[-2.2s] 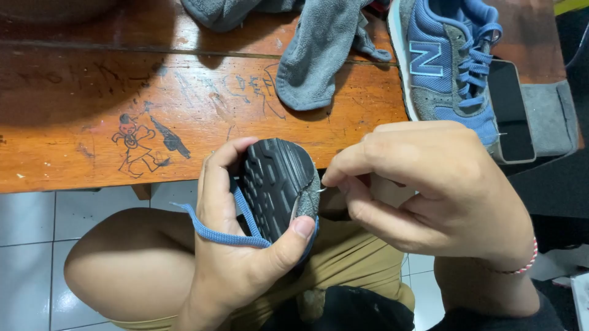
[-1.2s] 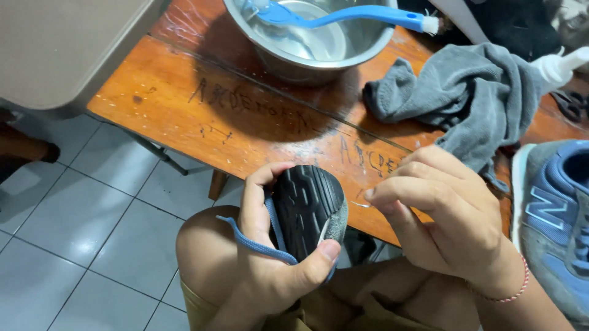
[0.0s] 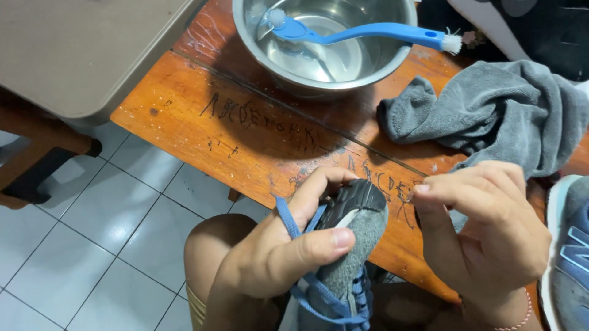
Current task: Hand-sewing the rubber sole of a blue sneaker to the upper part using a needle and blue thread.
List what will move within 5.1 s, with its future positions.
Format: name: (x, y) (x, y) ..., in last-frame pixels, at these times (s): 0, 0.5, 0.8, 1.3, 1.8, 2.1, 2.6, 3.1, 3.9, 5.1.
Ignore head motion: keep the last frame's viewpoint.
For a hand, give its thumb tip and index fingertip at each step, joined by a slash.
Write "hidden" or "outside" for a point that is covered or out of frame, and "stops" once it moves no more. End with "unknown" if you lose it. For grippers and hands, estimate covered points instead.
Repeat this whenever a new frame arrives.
blue and grey sneaker with black sole: (345, 253) (370, 241) (372, 233) (370, 240) (367, 239) (367, 241) stops
curved needle with thread: (408, 200) (428, 239) (412, 272) (409, 263) (404, 262) (408, 268) (403, 265) stops
left hand: (345, 235)/(361, 186) (358, 260)/(396, 200) (359, 246)/(397, 198) (356, 259)/(401, 204) (353, 256)/(397, 204) (352, 262)/(399, 206) (352, 263)/(397, 206) (351, 264)/(396, 207) (351, 265)/(397, 209) (349, 270)/(396, 210)
right hand: (421, 186)/(424, 192) (442, 208)/(447, 213) (434, 245)/(424, 248) (422, 228)/(420, 241) (419, 227)/(416, 245) (425, 234)/(421, 246) (418, 231)/(415, 245) stops

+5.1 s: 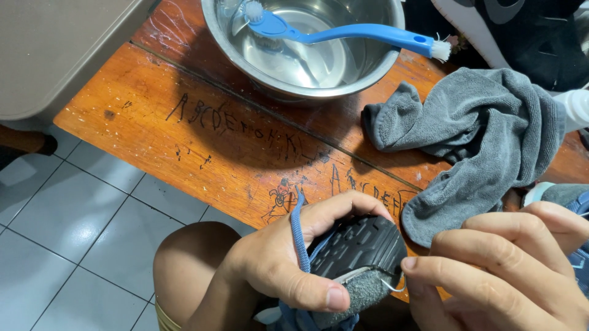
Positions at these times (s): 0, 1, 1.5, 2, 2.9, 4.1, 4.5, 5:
curved needle with thread: (394, 289) (392, 281) (391, 271) (396, 281) (391, 281) (405, 283) (398, 277) (397, 276)
left hand: (342, 302)/(388, 224) (341, 292)/(386, 218) (340, 286)/(383, 210) (343, 294)/(383, 214) (342, 292)/(381, 215) (347, 296)/(384, 217) stops
right hand: (413, 250)/(408, 268) (412, 239)/(405, 261) (410, 230)/(407, 252) (412, 235)/(410, 260) (408, 236)/(405, 258) (413, 243)/(414, 258) (408, 243)/(409, 253) (412, 234)/(410, 260)

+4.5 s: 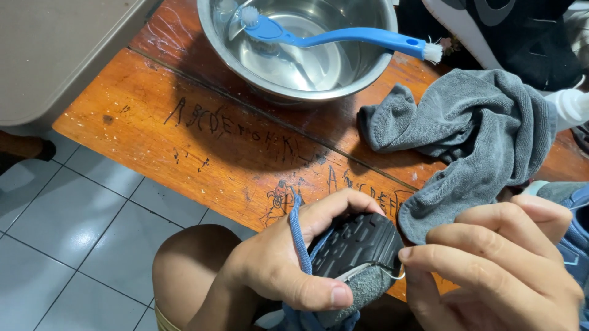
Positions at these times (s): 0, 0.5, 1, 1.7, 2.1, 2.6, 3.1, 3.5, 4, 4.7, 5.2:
curved needle with thread: (395, 277) (394, 276) (395, 282) (398, 281) (396, 279) (395, 277) (398, 283) (395, 277) (396, 270) (406, 263) (399, 286)
left hand: (344, 297)/(380, 218) (347, 294)/(381, 218) (351, 301)/(384, 223) (350, 302)/(385, 222) (352, 299)/(383, 224) (356, 302)/(383, 227) (352, 303)/(385, 224) (354, 299)/(384, 222) (353, 294)/(381, 215) (351, 309)/(381, 225) (352, 304)/(381, 224)
right hand: (404, 243)/(405, 253) (408, 234)/(407, 260) (415, 247)/(408, 260) (416, 242)/(411, 259) (414, 240)/(410, 264) (416, 240)/(404, 262) (418, 250)/(411, 267) (418, 241)/(409, 262) (418, 248)/(410, 249) (421, 236)/(417, 246) (412, 256)/(404, 265)

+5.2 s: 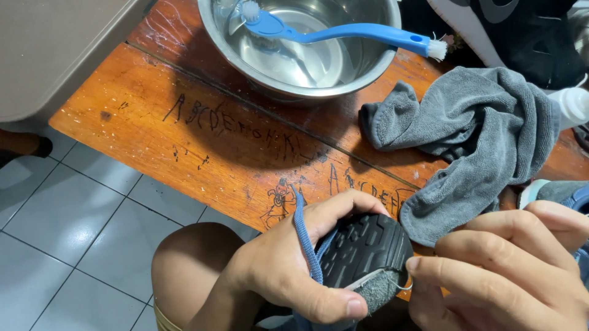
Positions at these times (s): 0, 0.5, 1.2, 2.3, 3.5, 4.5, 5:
blue and grey sneaker with black sole: (365, 262) (365, 261) (367, 252) stops
curved needle with thread: (404, 288) (401, 281) (416, 269) (409, 260) (410, 261) (411, 276) (408, 271)
left hand: (357, 307)/(386, 225) (360, 307)/(385, 223) (376, 287)/(376, 210) (377, 284)/(376, 208) (377, 288)/(378, 208) (380, 297)/(380, 212) (378, 295)/(378, 214)
right hand: (418, 258)/(409, 267) (424, 246)/(415, 260) (437, 247)/(429, 245) (426, 235)/(422, 242) (425, 233)/(418, 246) (429, 249)/(418, 260) (426, 233)/(414, 254)

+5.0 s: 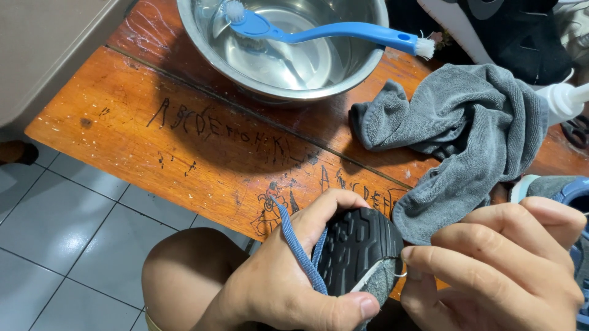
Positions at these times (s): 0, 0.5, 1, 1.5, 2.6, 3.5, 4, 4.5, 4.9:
curved needle with thread: (400, 275) (406, 272) (405, 271) (407, 271) (404, 271) (405, 259) (404, 263) (391, 256) (397, 257)
right hand: (417, 236)/(406, 257) (419, 239)/(413, 247) (420, 237)/(417, 251) (422, 241)/(417, 252) (426, 240)/(413, 254) (415, 234)/(419, 247) (421, 241)/(418, 255) (402, 245)/(411, 260) (410, 236)/(411, 252)

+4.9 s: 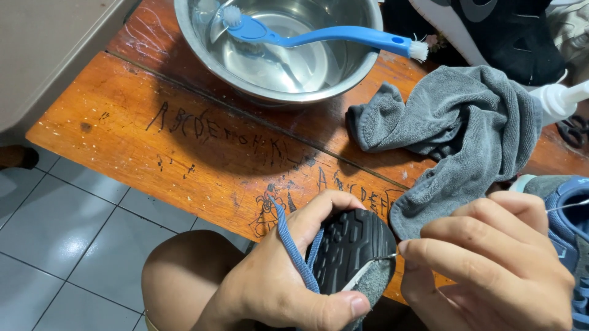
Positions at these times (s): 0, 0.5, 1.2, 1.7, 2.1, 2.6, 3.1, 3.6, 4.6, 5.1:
right hand: (403, 235)/(404, 251) (400, 242)/(405, 248) (400, 238)/(402, 250) (407, 253)/(406, 256) (402, 247)/(402, 253) (399, 239)/(399, 248) (405, 235)/(401, 246) (403, 243)/(403, 249) (410, 240)/(405, 250) (403, 238)/(397, 249)

